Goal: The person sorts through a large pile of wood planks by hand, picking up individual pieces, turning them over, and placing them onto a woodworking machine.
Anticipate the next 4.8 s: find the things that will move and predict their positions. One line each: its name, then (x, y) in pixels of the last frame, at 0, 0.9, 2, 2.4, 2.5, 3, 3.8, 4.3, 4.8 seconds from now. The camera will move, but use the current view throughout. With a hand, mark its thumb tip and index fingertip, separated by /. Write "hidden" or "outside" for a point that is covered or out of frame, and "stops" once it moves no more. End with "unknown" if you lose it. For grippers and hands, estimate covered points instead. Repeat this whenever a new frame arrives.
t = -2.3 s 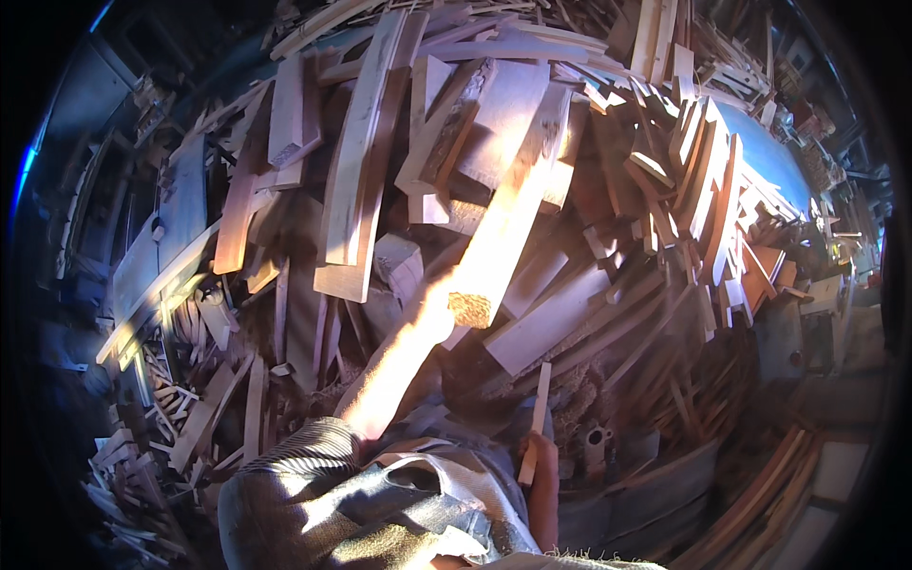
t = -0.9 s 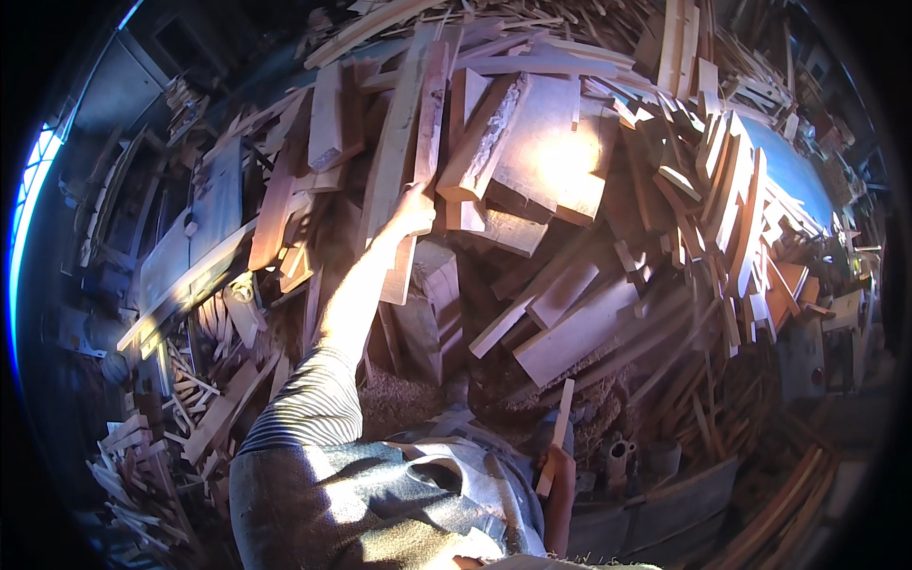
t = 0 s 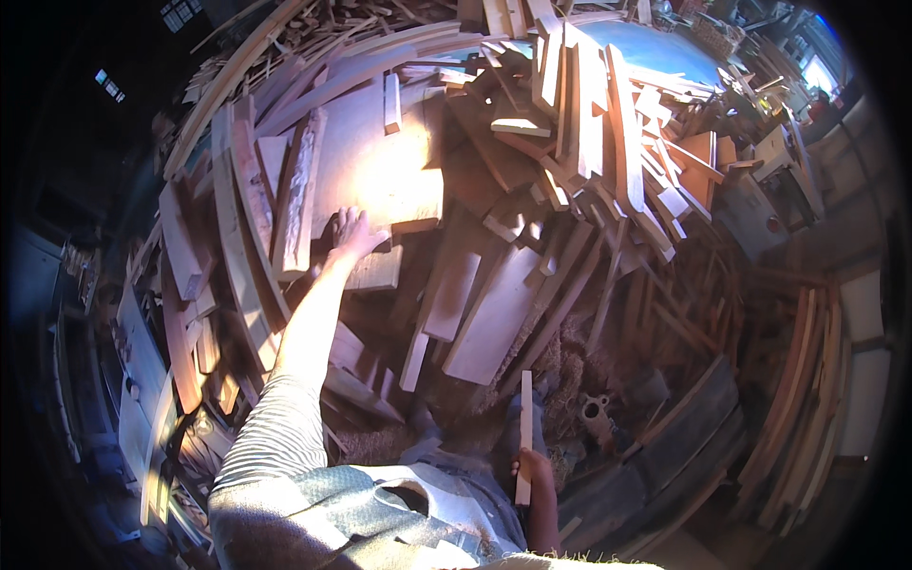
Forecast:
reddish-brown wooden board: (589, 114) (592, 117) (610, 152) (565, 265) (569, 322) (463, 382) (454, 463) (442, 544) (452, 565)
long thin pale wooden stick: (524, 435) (625, 122) (666, 225) (606, 347) (607, 403) (560, 486) (527, 562) outside outside
left hand: (384, 237)/(363, 210) (374, 190)/(366, 172) (370, 175)/(365, 160) (403, 199)/(395, 189) (463, 254)/(453, 242) (476, 366)/(485, 359) (465, 440)/(472, 433) (445, 498)/(468, 512) (463, 520)/(481, 527)
right hand: (524, 448)/(517, 451) (616, 135)/(621, 141) (654, 236)/(643, 237) (599, 371)/(587, 352) (592, 405)/(580, 386) (533, 506)/(525, 498) outside/(491, 564) outside outside

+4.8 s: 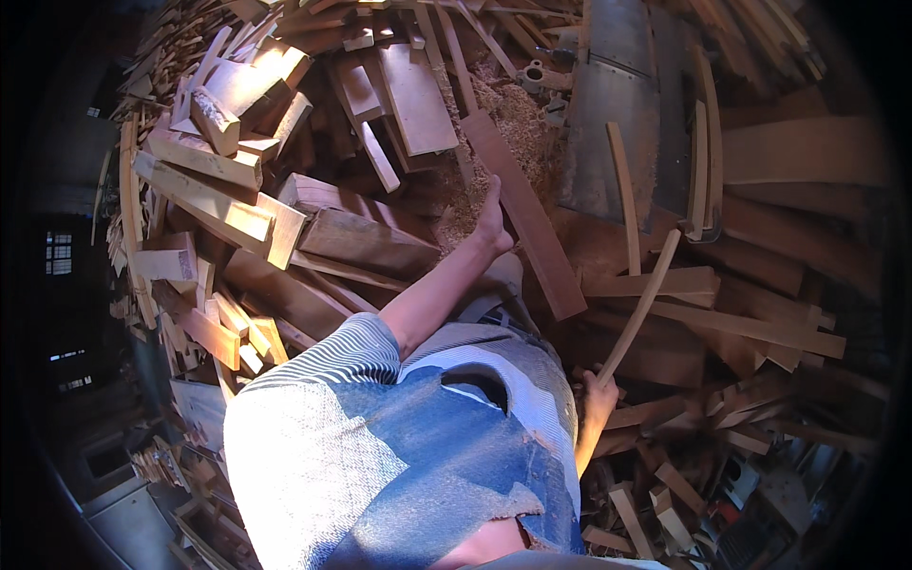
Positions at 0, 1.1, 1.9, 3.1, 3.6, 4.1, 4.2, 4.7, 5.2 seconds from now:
reddish-brown wooden board: (524, 214) (521, 178) (538, 128) (620, 195) (657, 209) (670, 223) (669, 220) (674, 208) (677, 200)
long thin pale wooden stick: (637, 316) (627, 228) (585, 172) (578, 183) stops
left hand: (494, 177)/(524, 181) (475, 160)/(504, 156) (521, 110)/(536, 118) (622, 171)/(623, 185) (661, 186)/(662, 201) (666, 203)/(660, 205) (667, 198)/(664, 195) (668, 187)/(671, 182) (673, 179)/(674, 174)
right hand: (587, 374)/(595, 366) (613, 312)/(622, 304) (595, 230)/(604, 229) (683, 240)/(689, 257) (666, 301)/(649, 299) (652, 307)/(643, 307) (649, 303)/(639, 305) (657, 283)/(646, 296) (662, 275)/(650, 287)

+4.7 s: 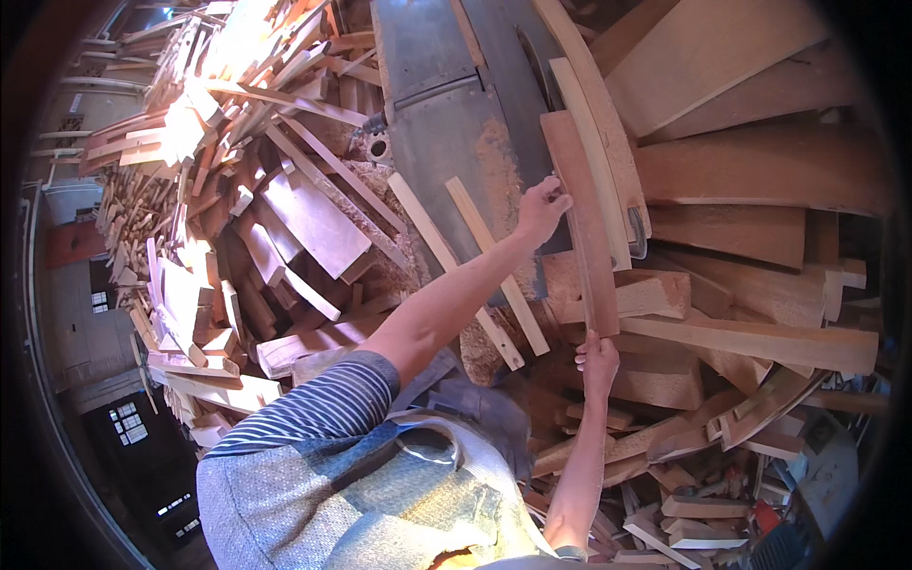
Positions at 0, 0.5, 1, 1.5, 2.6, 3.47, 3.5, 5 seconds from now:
reddish-brown wooden board: (584, 224) (582, 213) (582, 211) (577, 194) (576, 178) (569, 163) (568, 164) (568, 135)
left hand: (566, 201)/(569, 190) (565, 190)/(565, 179) (563, 184)/(561, 178) (559, 170)/(552, 168) (558, 156)/(551, 149) (555, 140)/(551, 136) (557, 140)/(553, 136) (579, 192)/(574, 181)
right hand: (592, 330)/(584, 347) (596, 317)/(585, 336) (593, 314)/(583, 335) (593, 300)/(582, 321) (593, 282)/(584, 306) (595, 265)/(588, 284) (597, 264)/(589, 283) (598, 231)/(592, 250)

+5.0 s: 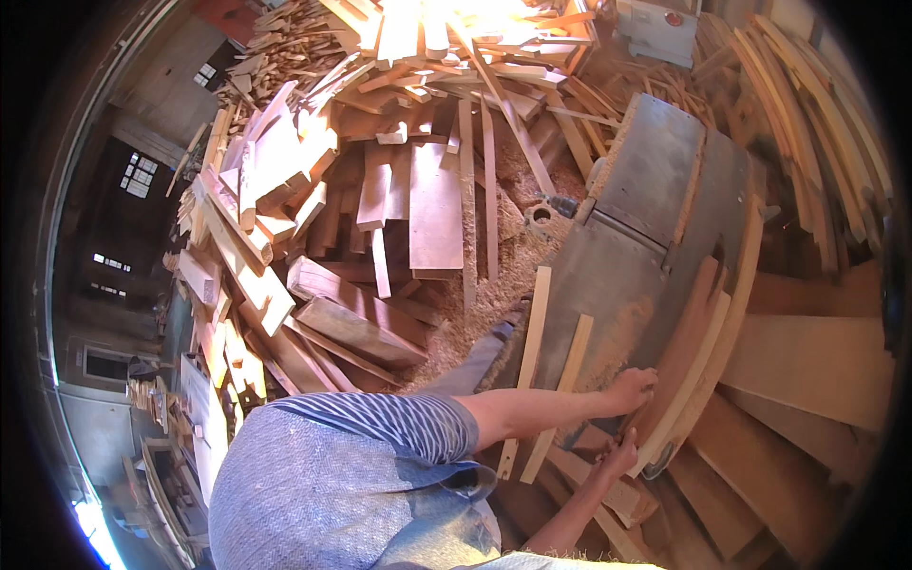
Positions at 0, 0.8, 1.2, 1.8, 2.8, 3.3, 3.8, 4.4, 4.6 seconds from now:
reddish-brown wooden board: (680, 346) (683, 341) (687, 336) (690, 323) (696, 312) (697, 311) (697, 306) (701, 297) (702, 295)
left hand: (651, 395)/(654, 384) (655, 381)/(656, 370) (659, 375)/(660, 364) (641, 401)/(647, 390) (645, 389)/(655, 380) (650, 391)/(656, 380) (652, 387)/(657, 377) (658, 377)/(662, 367) (659, 374)/(664, 362)
right hand: (636, 429)/(619, 437) (639, 417)/(621, 427) (644, 411)/(625, 422) (652, 400)/(632, 411) (660, 384)/(644, 395) (667, 407)/(672, 403) (667, 402)/(672, 400) (673, 393)/(678, 389) (676, 389)/(679, 386)

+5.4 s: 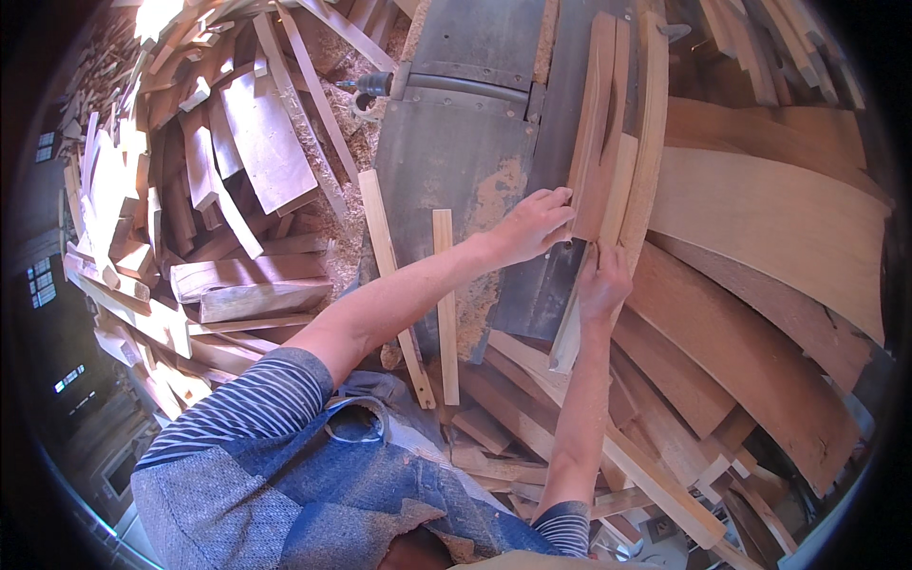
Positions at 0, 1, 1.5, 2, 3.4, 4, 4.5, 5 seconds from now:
reddish-brown wooden board: (600, 128) (602, 111) (603, 103) (604, 95) (608, 2) (608, 2) outside outside
left hand: (567, 235)/(569, 220) (571, 214)/(572, 196) (575, 205)/(576, 185) (577, 192)/(579, 173) outside outside (635, 13)/outside outside
right hand: (595, 245)/(598, 241) (601, 224)/(604, 220) (604, 214)/(607, 210) (607, 205)/(609, 199) (754, 166)/(755, 169) (494, 309)/(498, 315) (484, 316)/(490, 327) (478, 320)/(486, 331)

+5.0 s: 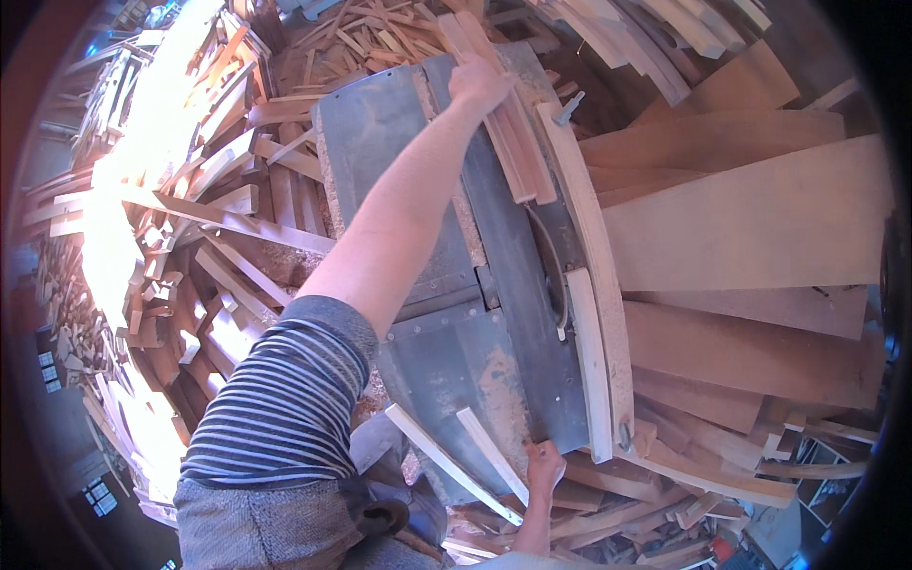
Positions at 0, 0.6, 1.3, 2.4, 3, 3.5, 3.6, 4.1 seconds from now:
reddish-brown wooden board: (497, 107) (485, 100) (488, 101) (450, 563) outside outside outside outside
left hand: (507, 81)/(466, 62) (439, 71)/(412, 60) (504, 98)/(463, 65) (426, 554)/(476, 520) (533, 569)/(542, 542) (499, 565)/(511, 539) (494, 565)/(506, 540) (527, 566)/(546, 537)
right hand: (527, 447)/(537, 452) (530, 438)/(540, 444) (527, 447)/(536, 452) (495, 538)/(484, 519) outside/(538, 563) outside/(513, 551) outside/(511, 551) outside/(515, 554)

